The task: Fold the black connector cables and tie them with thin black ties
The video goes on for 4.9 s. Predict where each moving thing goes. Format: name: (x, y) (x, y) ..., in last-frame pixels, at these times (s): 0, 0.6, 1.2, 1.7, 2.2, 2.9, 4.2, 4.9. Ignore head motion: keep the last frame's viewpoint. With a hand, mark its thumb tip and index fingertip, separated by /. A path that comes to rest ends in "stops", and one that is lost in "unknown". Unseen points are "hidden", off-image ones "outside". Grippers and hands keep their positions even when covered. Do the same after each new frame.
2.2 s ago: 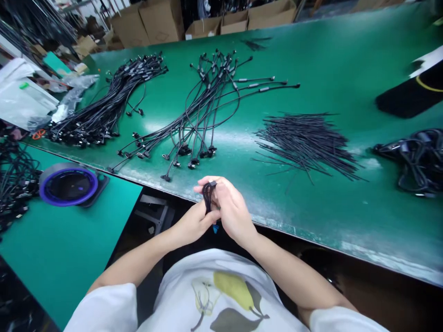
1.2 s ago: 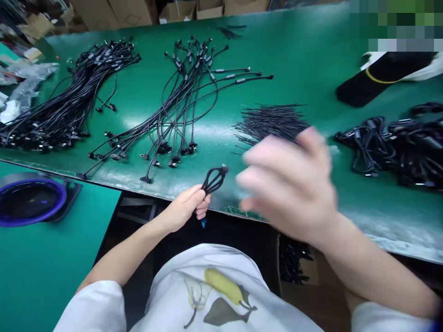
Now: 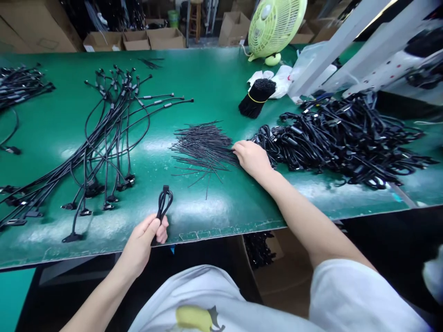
black connector cable: (163, 207) (164, 205) (145, 235) (134, 218) (125, 214) (135, 215) (200, 197) hidden
thin black tie: hidden (154, 211) hidden hidden (126, 214) (136, 217) hidden hidden
left hand: (161, 216)/(164, 225) (161, 218)/(170, 205) (149, 235)/(149, 244) (135, 241)/(143, 205) (111, 213)/(139, 201) (130, 246)/(136, 227) (201, 206)/(202, 220) (38, 219)/(42, 203)
right hand: (235, 149)/(232, 149) (171, 217)/(168, 225) (147, 250)/(141, 237) (136, 228)/(147, 228) (131, 218)/(135, 221) (144, 213)/(152, 219) (207, 180)/(205, 165) unknown

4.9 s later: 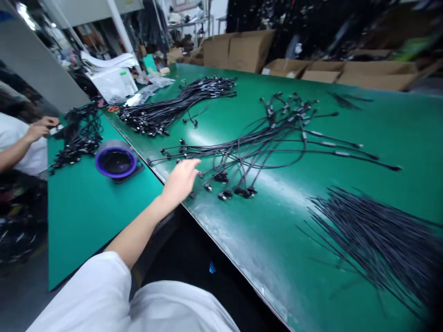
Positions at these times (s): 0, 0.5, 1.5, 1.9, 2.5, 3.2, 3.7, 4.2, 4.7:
black connector cable: hidden (197, 154) (186, 132) (175, 148) (193, 183) (247, 227) (260, 283) (269, 280) (257, 283)
left hand: (196, 172)/(201, 163) (170, 174)/(175, 179) (99, 171)/(108, 166) (154, 200)/(161, 204) (158, 174)/(171, 176) (235, 229)/(235, 249) (259, 304)/(246, 311) (262, 282)/(253, 294) (254, 285)/(240, 289)

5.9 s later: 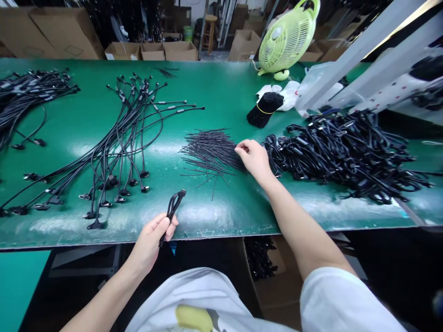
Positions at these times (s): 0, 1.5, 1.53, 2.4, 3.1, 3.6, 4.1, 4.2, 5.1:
black connector cable: (171, 211) (163, 218) (162, 218) (169, 206) (167, 223) (167, 203) (159, 202) (149, 233) (172, 207)
thin black tie: hidden hidden hidden (169, 215) hidden hidden (160, 205) (150, 227) (171, 211)
left hand: (172, 216)/(176, 225) (163, 221)/(168, 229) (161, 222)/(166, 229) (165, 214)/(175, 205) (169, 225)/(180, 215) (171, 227)/(171, 198) (158, 224)/(176, 229) (135, 203)/(166, 211) (169, 217)/(177, 207)
right hand: (239, 150)/(239, 152) (235, 161)/(236, 163) (236, 159)/(237, 161) (173, 224)/(176, 226) (171, 233)/(181, 224) (172, 209)/(176, 213) (162, 207)/(175, 216) (155, 226)/(167, 232) (169, 217)/(182, 228)

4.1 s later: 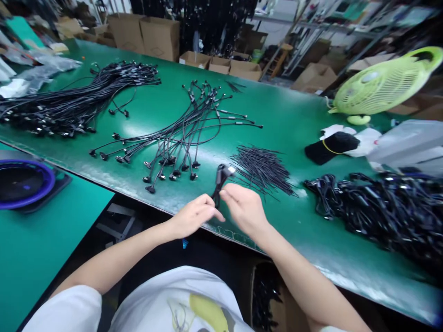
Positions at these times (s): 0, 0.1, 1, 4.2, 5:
black connector cable: (218, 189) (202, 210) (224, 198) hidden hidden
black connector cable: hidden hidden hidden (204, 107) (251, 178)
thin black tie: (218, 192) (204, 206) (222, 201) hidden hidden
left hand: (217, 205)/(223, 218) (201, 181)/(217, 200) (220, 205)/(225, 201) (182, 146)/(185, 153) (159, 174)/(155, 176)
right hand: (220, 194)/(226, 207) (211, 207)/(214, 217) (223, 205)/(229, 220) (242, 83)/(242, 87) unknown

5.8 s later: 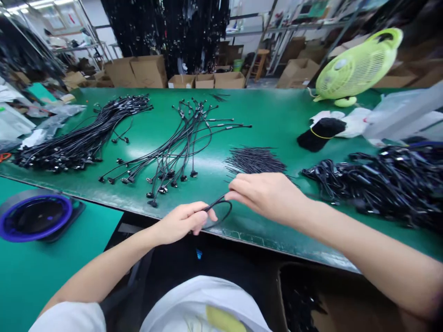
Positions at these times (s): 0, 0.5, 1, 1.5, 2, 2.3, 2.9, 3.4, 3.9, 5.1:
black connector cable: (217, 206) (180, 176) (179, 175) (210, 196) (216, 202) (202, 197) (203, 210) (199, 202) (218, 229) (235, 232)
left hand: (206, 210)/(210, 219) (165, 182)/(175, 176) (154, 175)/(161, 175) (214, 206)/(215, 211) (203, 196)/(206, 217) (177, 183)/(177, 205) (210, 222)/(209, 229) (196, 205)/(202, 219) (221, 248)/(219, 261) (227, 230)/(219, 241)
right hand: (229, 195)/(238, 195) (249, 195)/(242, 188) (266, 184)/(253, 180) (218, 215)/(223, 220) (225, 185)/(222, 197) (210, 213)/(206, 208) (214, 226)/(212, 230) (214, 194)/(212, 203) (229, 202)/(207, 210) (241, 225)/(243, 223)

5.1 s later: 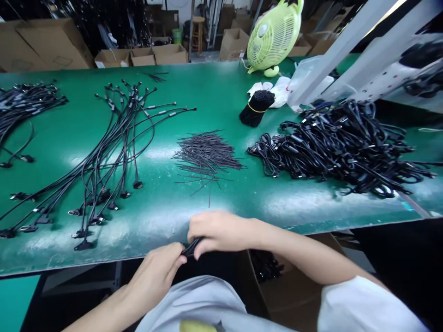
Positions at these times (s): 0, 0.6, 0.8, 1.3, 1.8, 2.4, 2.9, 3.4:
black connector cable: (190, 248) (172, 214) (172, 213) (168, 248) (157, 256) (149, 225) (146, 221) (144, 222)
thin black tie: hidden (197, 188) (165, 210) hidden hidden hidden (148, 222) (145, 224)
left hand: (180, 250)/(175, 264) (171, 220)/(178, 224) (168, 220)/(178, 209) (171, 237)/(172, 247) (159, 252)/(158, 258) (150, 229)/(157, 236) (126, 237)/(165, 241) (139, 247)/(147, 234)
right hand: (193, 239)/(197, 232) (206, 180)/(206, 183) (179, 219)/(177, 221) (173, 245)/(170, 239) (170, 256)/(159, 248) (154, 231)/(161, 237) (156, 225)/(163, 229) (149, 223)/(157, 228)

